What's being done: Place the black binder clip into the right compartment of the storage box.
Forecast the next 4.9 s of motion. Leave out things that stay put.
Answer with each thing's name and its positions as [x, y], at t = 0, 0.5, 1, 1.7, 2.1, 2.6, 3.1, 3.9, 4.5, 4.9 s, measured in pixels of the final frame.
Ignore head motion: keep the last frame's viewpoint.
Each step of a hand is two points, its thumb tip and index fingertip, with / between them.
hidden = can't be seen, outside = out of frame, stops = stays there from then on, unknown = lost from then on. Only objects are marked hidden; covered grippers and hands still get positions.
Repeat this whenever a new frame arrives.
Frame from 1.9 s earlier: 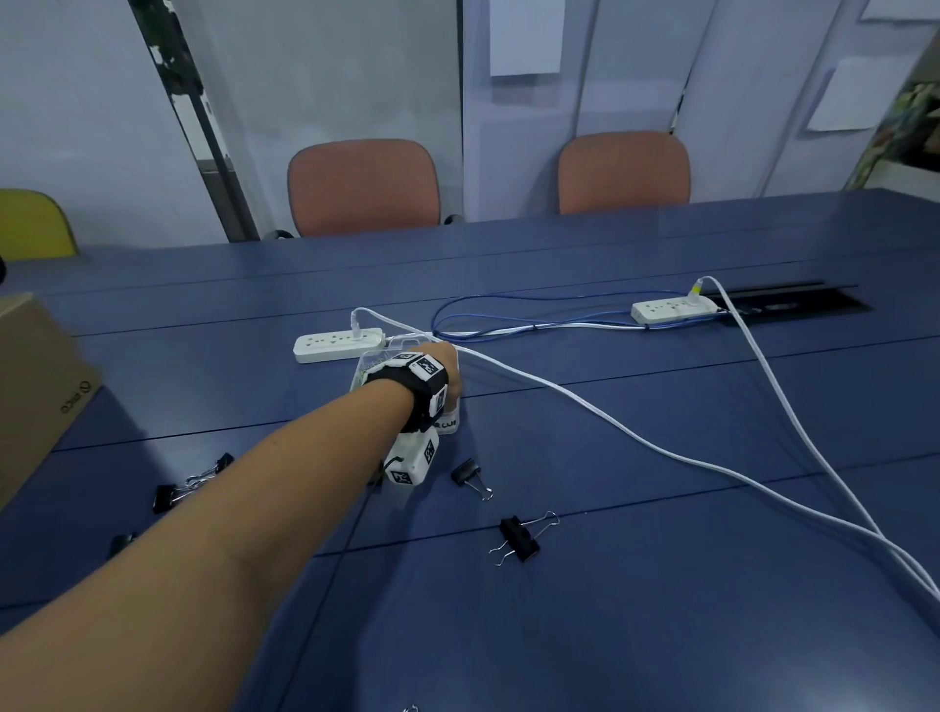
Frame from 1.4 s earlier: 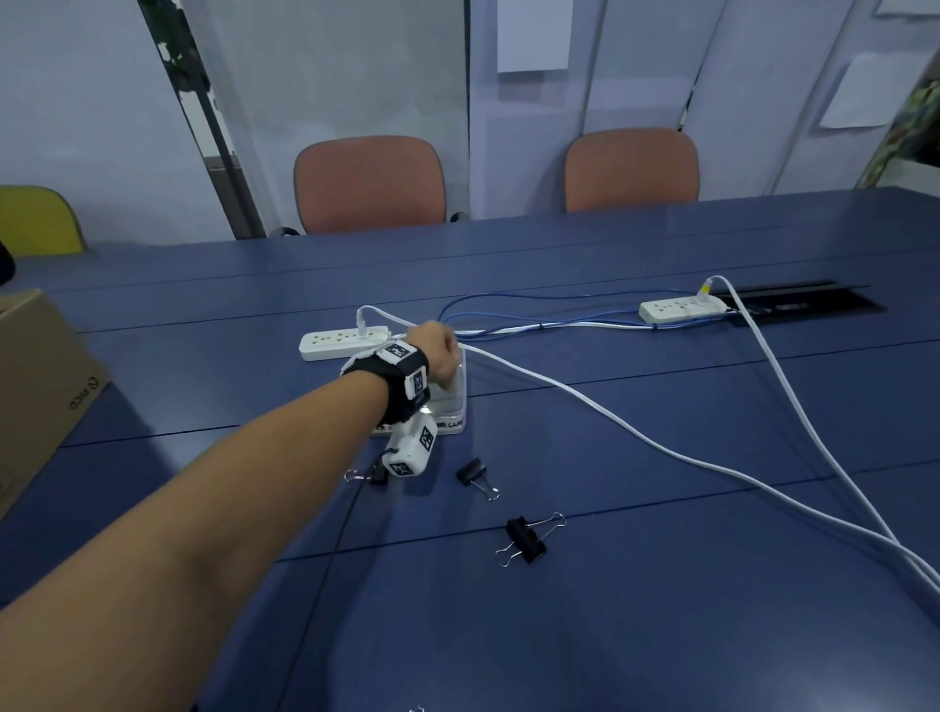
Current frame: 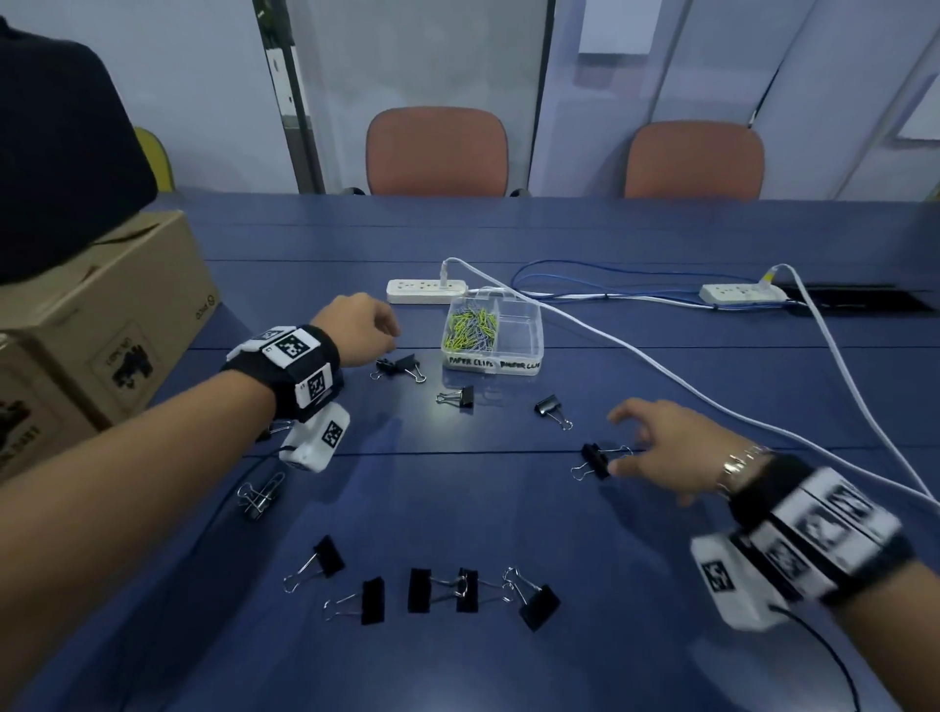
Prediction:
black binder clip: [401, 366] [401, 366] [418, 365] [427, 386] [406, 392] [408, 398] [481, 322] [509, 347] hidden hidden
black binder clip: [549, 407] [549, 407] [492, 389] [466, 407] [489, 424] [511, 419] [504, 421] [505, 285] hidden hidden
left hand: [391, 341]/[399, 338] [391, 374]/[391, 334] [434, 390]/[422, 362] [413, 401]/[436, 392] [389, 395]/[406, 393] [396, 392]/[409, 391] [467, 324]/[479, 321] [424, 301]/[445, 300] [249, 349]/[264, 347] [240, 376]/[260, 376]
right hand: [607, 471]/[609, 429] [556, 437]/[548, 380] [456, 407]/[492, 390] [473, 418]/[467, 398] [497, 440]/[487, 420] [503, 444]/[484, 410] [506, 441]/[499, 431] [498, 305]/[494, 292] [506, 304]/[501, 292] [514, 322]/[514, 296]

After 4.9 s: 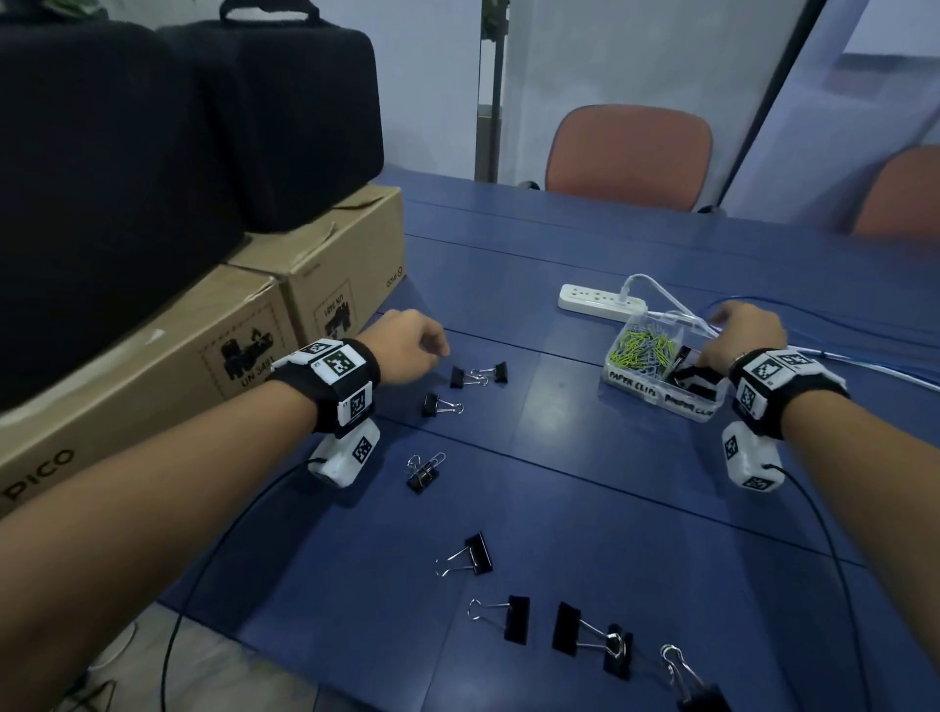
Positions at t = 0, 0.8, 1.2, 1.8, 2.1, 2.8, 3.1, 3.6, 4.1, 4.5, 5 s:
black binder clip: [460, 377] [456, 377] [423, 403] [416, 454] [417, 455] [416, 464] [406, 465] [391, 458] [393, 433] [389, 427] [395, 418]
black binder clip: [477, 553] [477, 553] [477, 553] [477, 553] [477, 545] [475, 525] stops
left hand: [428, 353]/[443, 356] [443, 404]/[483, 384] [445, 445]/[450, 406] [419, 499]/[444, 441] [415, 505]/[441, 454] [410, 505]/[432, 458] [387, 496]/[419, 466] [373, 483]/[407, 447] [381, 441]/[402, 436] [388, 433]/[424, 421] [377, 427]/[404, 426]
right hand: [707, 361]/[713, 331] [536, 321]/[510, 313] [476, 400]/[451, 395] [446, 514]/[483, 479] [467, 546]/[471, 487] [477, 552]/[471, 515] stops

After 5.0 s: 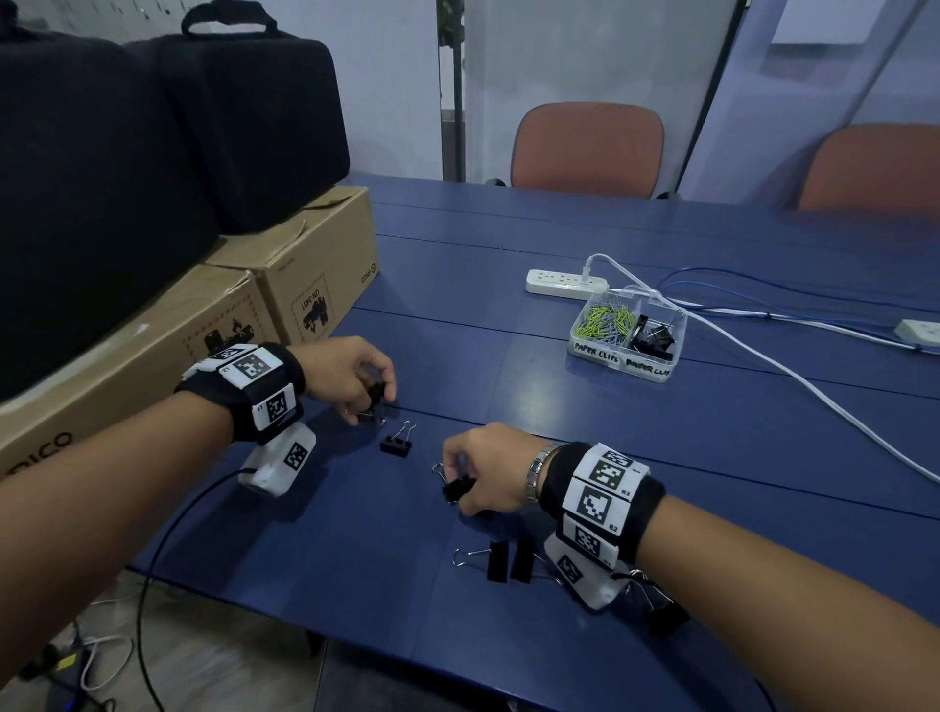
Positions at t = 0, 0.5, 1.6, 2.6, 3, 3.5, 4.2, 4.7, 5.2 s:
black binder clip: [397, 443] [397, 443] [397, 443] [399, 443] [516, 367] hidden hidden hidden hidden
black binder clip: [458, 487] [457, 487] [459, 487] [574, 408] [614, 370] [731, 304] [656, 311] hidden hidden
pair of black binder clips: [664, 618] [664, 618] [664, 618] [664, 618] [664, 618] [664, 618] [664, 618] [664, 618] [610, 593]
left hand: [358, 406]/[385, 403] [353, 399]/[386, 392] [379, 375]/[389, 388] [415, 469]/[382, 437] [514, 393]/[496, 375] [683, 327]/[672, 309] [619, 296]/[630, 285] [579, 342]/[585, 341] [517, 633]/[534, 533]
right hand: [462, 504]/[452, 482] [461, 504]/[452, 483] [461, 510]/[456, 486] [564, 414]/[564, 398] [607, 372]/[604, 357] [721, 304]/[732, 293] [655, 322]/[661, 316] [648, 327]/[645, 326] [606, 671]/[605, 552]

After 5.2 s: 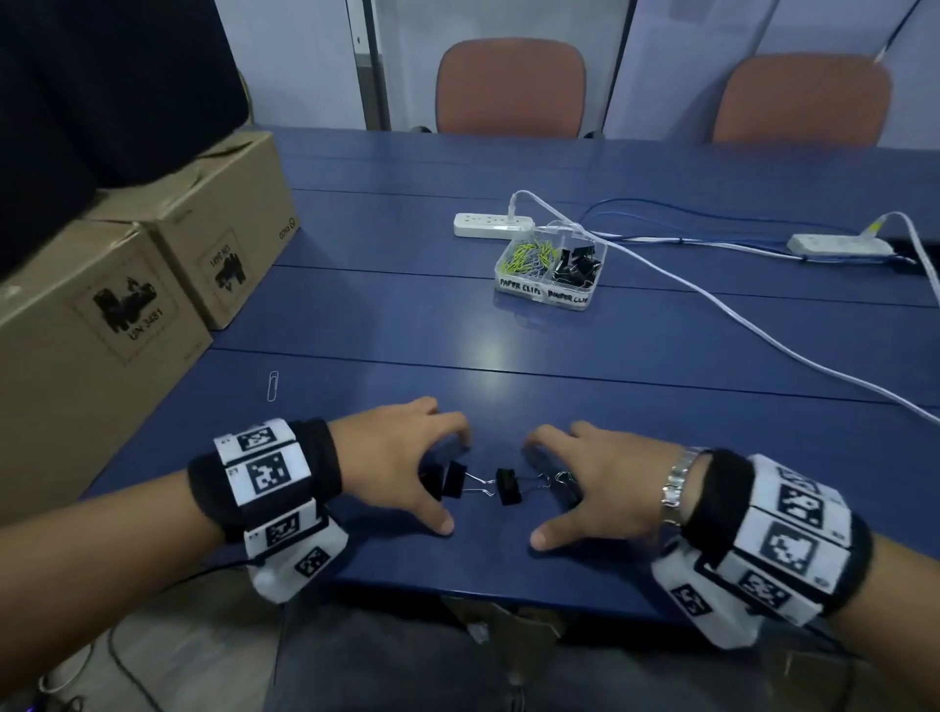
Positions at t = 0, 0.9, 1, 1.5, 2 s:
pair of black binder clips: [445, 480] [489, 372] [517, 331] [578, 267] hidden
pair of black binder clips: [529, 484] [576, 392] [591, 356] [633, 235] [572, 252]
left hand: [453, 536]/[467, 451] [482, 394]/[492, 369] [514, 351]/[519, 327] [579, 269]/[571, 260] [528, 248]/[541, 238]
right hand: [531, 552]/[531, 458] [569, 418]/[561, 404] [585, 381]/[579, 370] [625, 245]/[622, 235] [561, 243]/[562, 237]

